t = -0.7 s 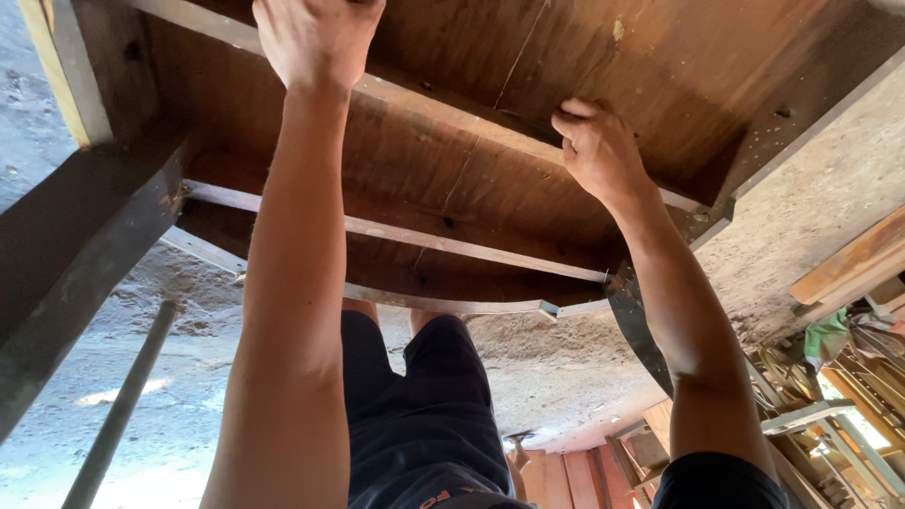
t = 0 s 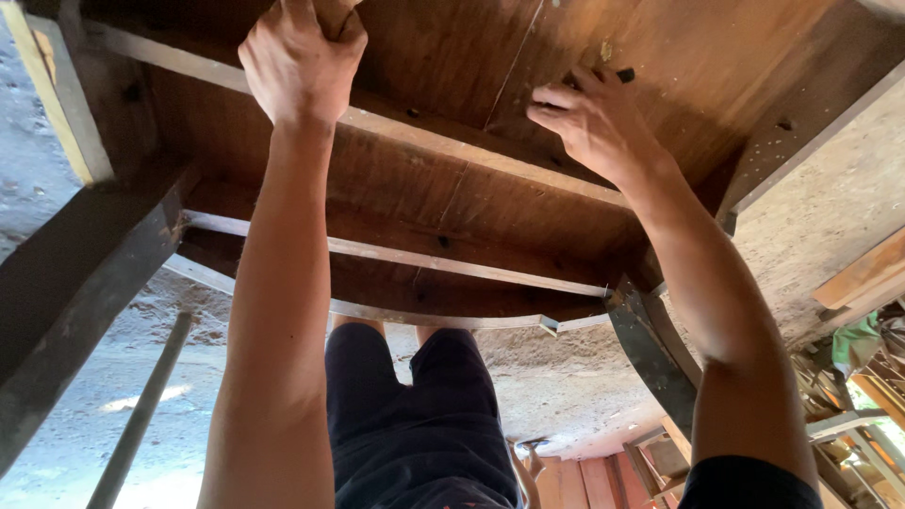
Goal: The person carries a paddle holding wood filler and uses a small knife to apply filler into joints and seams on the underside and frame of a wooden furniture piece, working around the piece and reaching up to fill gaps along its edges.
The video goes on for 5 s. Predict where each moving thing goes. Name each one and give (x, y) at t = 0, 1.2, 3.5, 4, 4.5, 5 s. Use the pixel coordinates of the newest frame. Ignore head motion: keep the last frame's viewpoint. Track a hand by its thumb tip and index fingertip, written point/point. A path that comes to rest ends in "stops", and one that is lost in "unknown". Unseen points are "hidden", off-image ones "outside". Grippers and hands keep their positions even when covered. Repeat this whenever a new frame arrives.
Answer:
wooden paddle with pink filler: (334, 9) outside outside outside outside outside
small knife: (601, 76) outside hidden hidden outside (575, 64)
left hand: (314, 11)/(311, 20) (336, 6)/(307, 10) (336, 11)/(303, 12) (336, 6)/(304, 10) outside/(302, 3) outside
right hand: (569, 124)/(531, 114) (609, 13)/outside outside unknown

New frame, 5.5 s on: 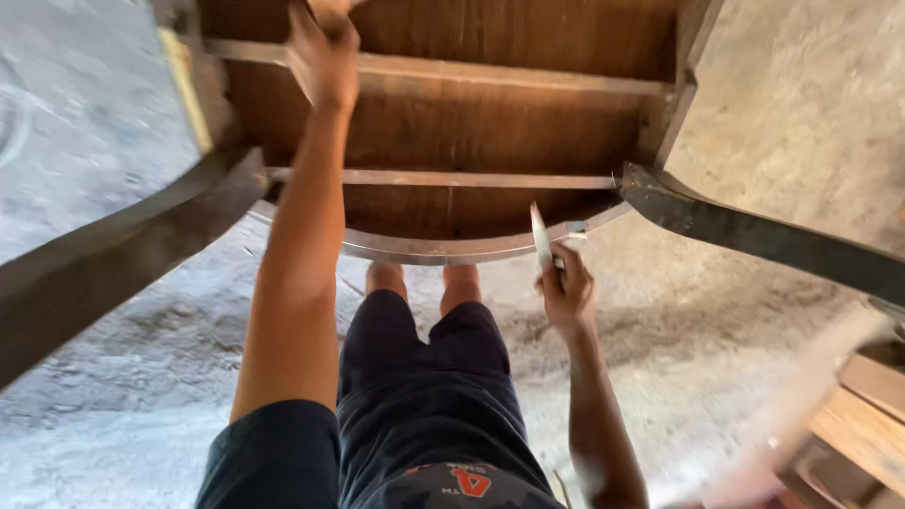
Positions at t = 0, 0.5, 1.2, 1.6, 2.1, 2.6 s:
wooden paddle with pink filler: (332, 6) (439, 195) (525, 331) (367, 352) outside outside
small knife: (546, 250) (593, 343) (611, 403) (478, 386) (209, 427) outside
left hand: (348, 13)/(324, 9) (433, 273)/(413, 269) (502, 399)/(481, 381) (383, 412)/(368, 404) outside outside
right hand: (548, 261)/(550, 247) (599, 352)/(598, 339) (617, 411)/(610, 408) (509, 389)/(486, 387) (223, 448)/(197, 444) outside

